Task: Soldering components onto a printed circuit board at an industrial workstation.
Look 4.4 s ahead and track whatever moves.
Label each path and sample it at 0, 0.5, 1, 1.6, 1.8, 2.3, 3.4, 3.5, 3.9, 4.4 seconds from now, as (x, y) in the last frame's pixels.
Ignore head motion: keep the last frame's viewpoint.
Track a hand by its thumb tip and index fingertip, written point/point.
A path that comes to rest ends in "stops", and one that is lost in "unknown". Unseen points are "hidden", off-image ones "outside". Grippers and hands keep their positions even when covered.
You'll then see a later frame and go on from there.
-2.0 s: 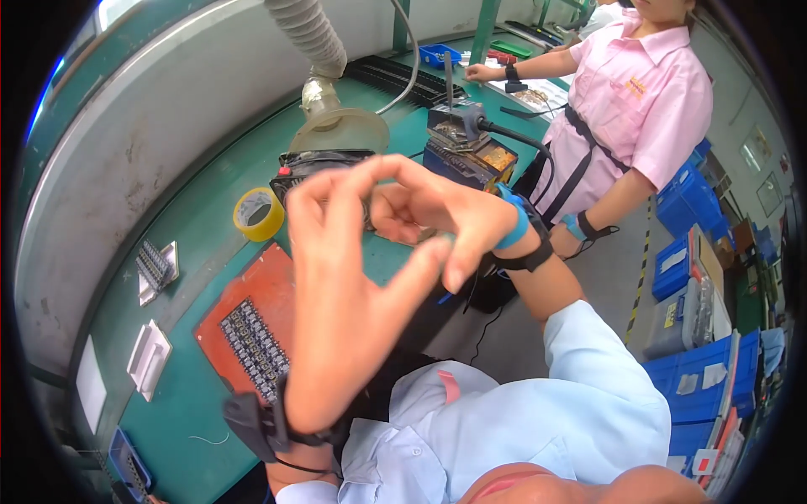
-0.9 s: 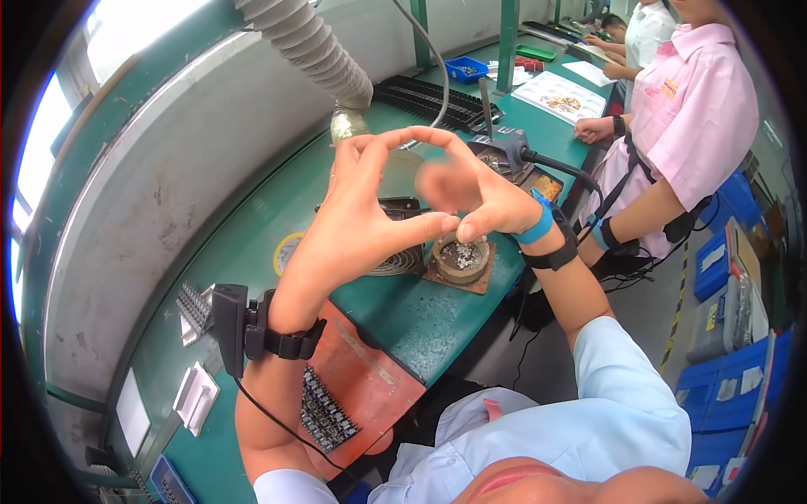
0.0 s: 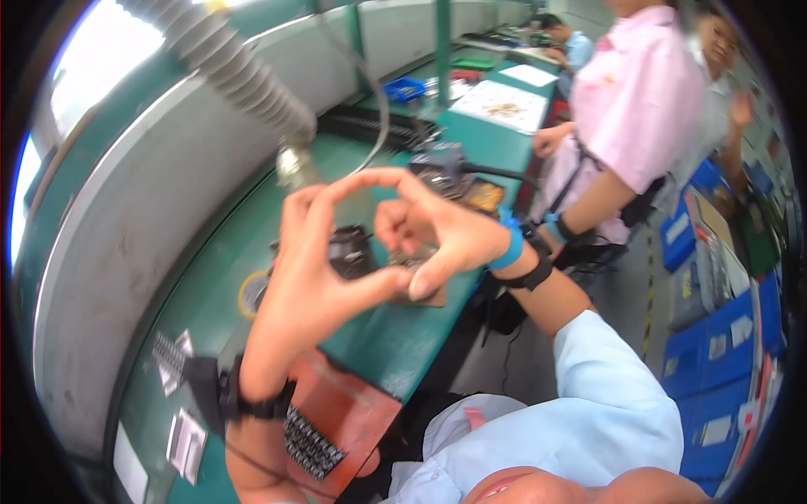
black-handled soldering iron: (477, 168) (477, 168) (477, 168) (477, 168) (477, 168) (475, 192) (488, 271) (487, 288) (370, 413) (378, 359)
thin silver solder wire: outside outside outside outside outside outside outside outside outside (282, 502)
left hand: (399, 282)/(357, 183) (572, 402)/(599, 260) (531, 489)/(573, 361) (527, 492)/(566, 360) (527, 488)/(555, 382) outside outside outside (378, 476)/(368, 472) (325, 478)/(314, 476)
right hand: (410, 302)/(357, 182) (681, 391)/(675, 180) unknown

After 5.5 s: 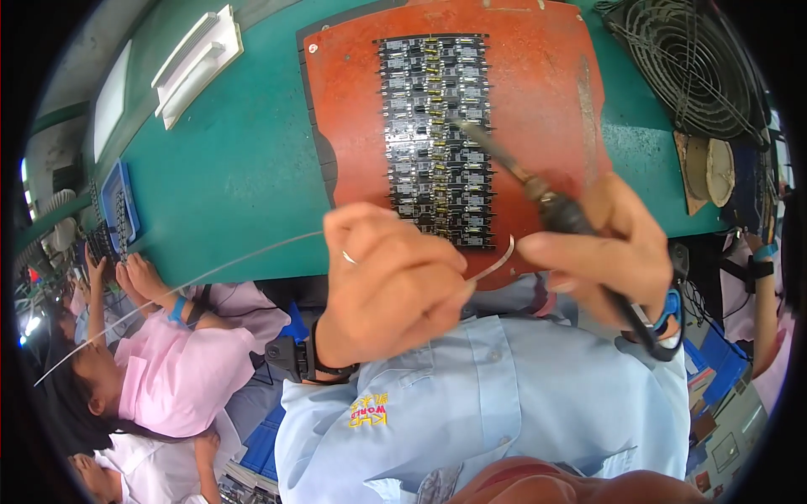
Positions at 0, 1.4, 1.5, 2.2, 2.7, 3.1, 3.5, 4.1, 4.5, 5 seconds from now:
black-handled soldering iron: (560, 212) (586, 243) (573, 237) (563, 225) (569, 225) (568, 224) (567, 221) (606, 203) (583, 209) (566, 202)
thin silver solder wire: (325, 232) (299, 218) (298, 218) (292, 210) (291, 211) (291, 205) (290, 204) (287, 209) (281, 193) (282, 184)
left hand: (452, 271)/(446, 276) (425, 222)/(417, 229) (424, 224)/(417, 229) (423, 217)/(412, 226) (419, 217)/(413, 225) (419, 215)/(414, 219) (419, 217)/(417, 221) (421, 223)/(416, 227) (423, 206)/(418, 212) (424, 192)/(421, 198)
right hand: (544, 290)/(553, 250) (581, 269)/(597, 225) (575, 264)/(588, 219) (569, 260)/(578, 209) (575, 264)/(585, 212) (573, 261)/(582, 209) (574, 254)/(579, 203) (613, 239)/(626, 184) (591, 238)/(601, 192) (579, 239)/(582, 188)

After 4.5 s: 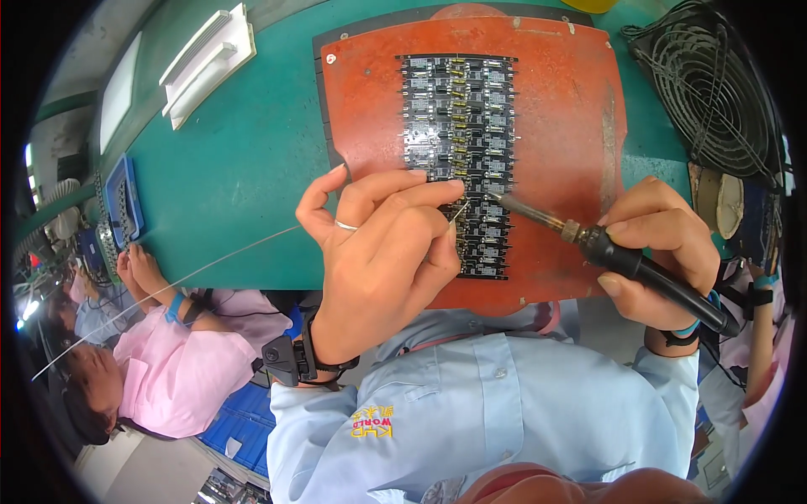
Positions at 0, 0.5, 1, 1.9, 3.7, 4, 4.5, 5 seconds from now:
black-handled soldering iron: (596, 244) (578, 236) (575, 237) (579, 235) (622, 134) (605, 117) (595, 100) (602, 147)
thin silver solder wire: (300, 226) (297, 221) (299, 217) (303, 211) (437, 52) (510, 144) (373, 172) (358, 200)
left hand: (439, 232)/(435, 240) (441, 218)/(438, 226) (439, 212)/(439, 219) (438, 210)/(441, 213) (563, 241)/(552, 229) (293, 183)/(261, 207) (302, 199)/(282, 202) (500, 265)/(490, 239)
right hand: (602, 275)/(616, 233) (590, 274)/(598, 227) (589, 272)/(596, 229) (588, 273)/(596, 223) (634, 202)/(635, 135) (607, 177)/(606, 104) (585, 149)/(584, 86) (588, 199)/(599, 131)

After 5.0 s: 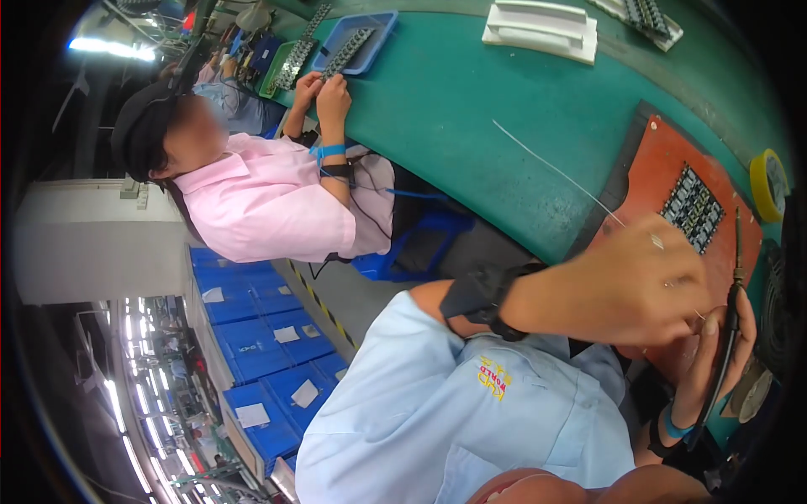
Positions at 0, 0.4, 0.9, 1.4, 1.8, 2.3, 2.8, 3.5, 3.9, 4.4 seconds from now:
black-handled soldering iron: (736, 296) (741, 304) (746, 335) (746, 329) (751, 337) (761, 299) (759, 303) (757, 311) (757, 339) (745, 374)
thin silver solder wire: (612, 214) (606, 250) (577, 213) (604, 195) (558, 172) (557, 169) (555, 169) (554, 172) (544, 156) (590, 226)
left hand: (676, 314)/(692, 291) (685, 318)/(689, 309) (616, 236)/(620, 231) (642, 232)/(648, 224) (639, 206)/(641, 199) (642, 204)/(644, 195) (643, 206)/(645, 197) (641, 202)/(642, 196) (624, 180)/(620, 176) (644, 260)/(648, 258)
right hand: (714, 321)/(739, 287) (724, 336)/(747, 299) (741, 367)/(759, 318) (748, 369)/(755, 318) (747, 374)/(756, 336) (755, 333)/(768, 300) (760, 335)/(768, 309) (755, 333)/(764, 308) (761, 361)/(773, 321) (747, 402)/(758, 357)

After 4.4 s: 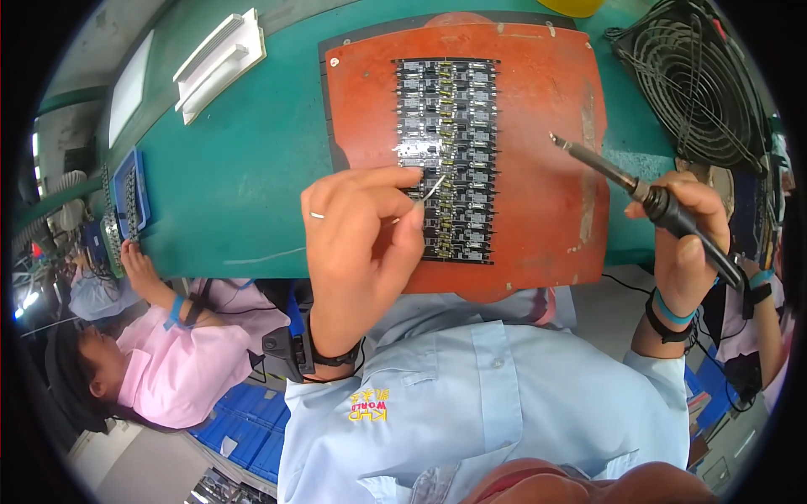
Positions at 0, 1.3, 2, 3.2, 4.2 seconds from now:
black-handled soldering iron: (663, 207) (557, 200) (567, 200) (612, 190) (717, 282)
thin silver solder wire: (309, 247) (319, 240) (311, 227) (301, 212) (308, 136)
black circuit board panel: (445, 159) (445, 159) (445, 159) (445, 159) (444, 176)
left hand: (409, 209)/(404, 209) (423, 195)/(424, 195) (422, 188)/(421, 187) (412, 186)/(414, 189) (445, 90)/(434, 88)
right hand: (692, 240)/(670, 169) (573, 244)/(576, 190) (581, 247)/(587, 188) (612, 239)/(626, 179) (708, 287)/(725, 277)

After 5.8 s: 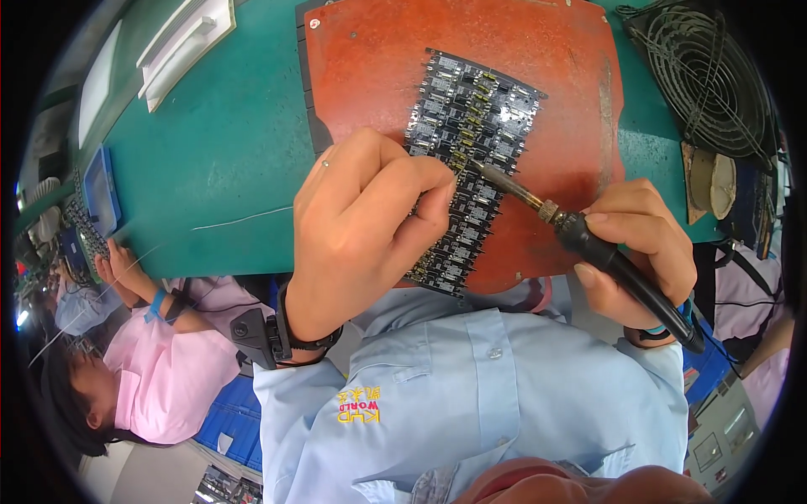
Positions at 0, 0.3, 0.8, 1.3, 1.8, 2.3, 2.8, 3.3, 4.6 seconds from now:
black-handled soldering iron: (574, 232) (573, 231) (572, 233) (583, 234) (574, 228) (573, 227) (619, 216) (588, 210) (587, 206)
thin silver solder wire: (294, 208) (293, 201) (295, 203) (293, 193) (298, 194) (279, 195) (295, 175) (309, 158) (300, 162)
left hand: (431, 195)/(436, 178) (432, 188)/(437, 174) (431, 195)/(438, 185) (431, 186)/(436, 186) (428, 182)/(438, 175) (424, 183)/(417, 180) (419, 164)/(419, 147) (437, 181)/(444, 162) (428, 169)/(436, 170)
right hand: (581, 260)/(592, 217) (581, 258)/(592, 218) (583, 256)/(592, 218) (594, 259)/(603, 220) (588, 252)/(594, 215) (586, 249)/(596, 214) (622, 251)/(644, 202) (602, 237)/(610, 194) (603, 232)/(606, 190)

